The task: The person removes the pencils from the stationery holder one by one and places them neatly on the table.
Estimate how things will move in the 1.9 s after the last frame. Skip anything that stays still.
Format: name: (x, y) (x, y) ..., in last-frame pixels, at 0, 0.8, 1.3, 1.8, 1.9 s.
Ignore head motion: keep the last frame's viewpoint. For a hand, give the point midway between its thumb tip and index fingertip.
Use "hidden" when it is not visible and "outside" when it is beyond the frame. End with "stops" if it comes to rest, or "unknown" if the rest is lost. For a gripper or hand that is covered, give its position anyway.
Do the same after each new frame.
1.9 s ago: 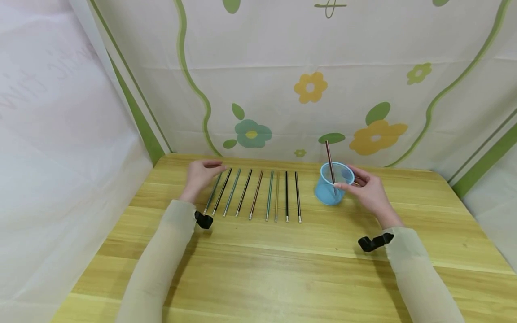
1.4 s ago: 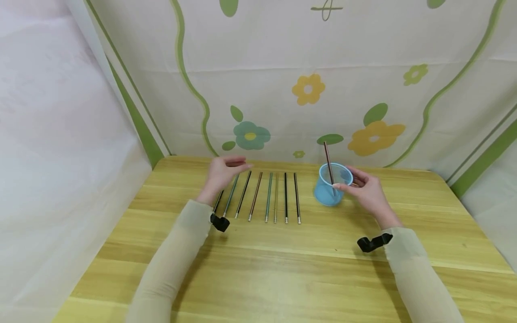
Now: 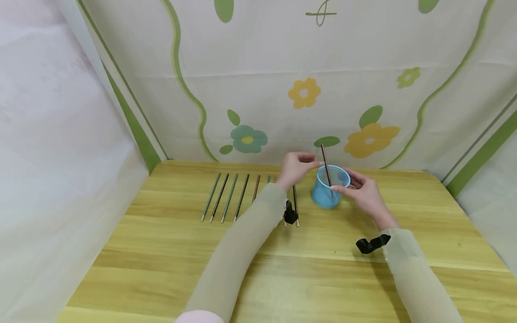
red striped pencil: (327, 170) (328, 171) (328, 163) (320, 147) hidden
left hand: (321, 160) (330, 165) (331, 156) (323, 139) unknown

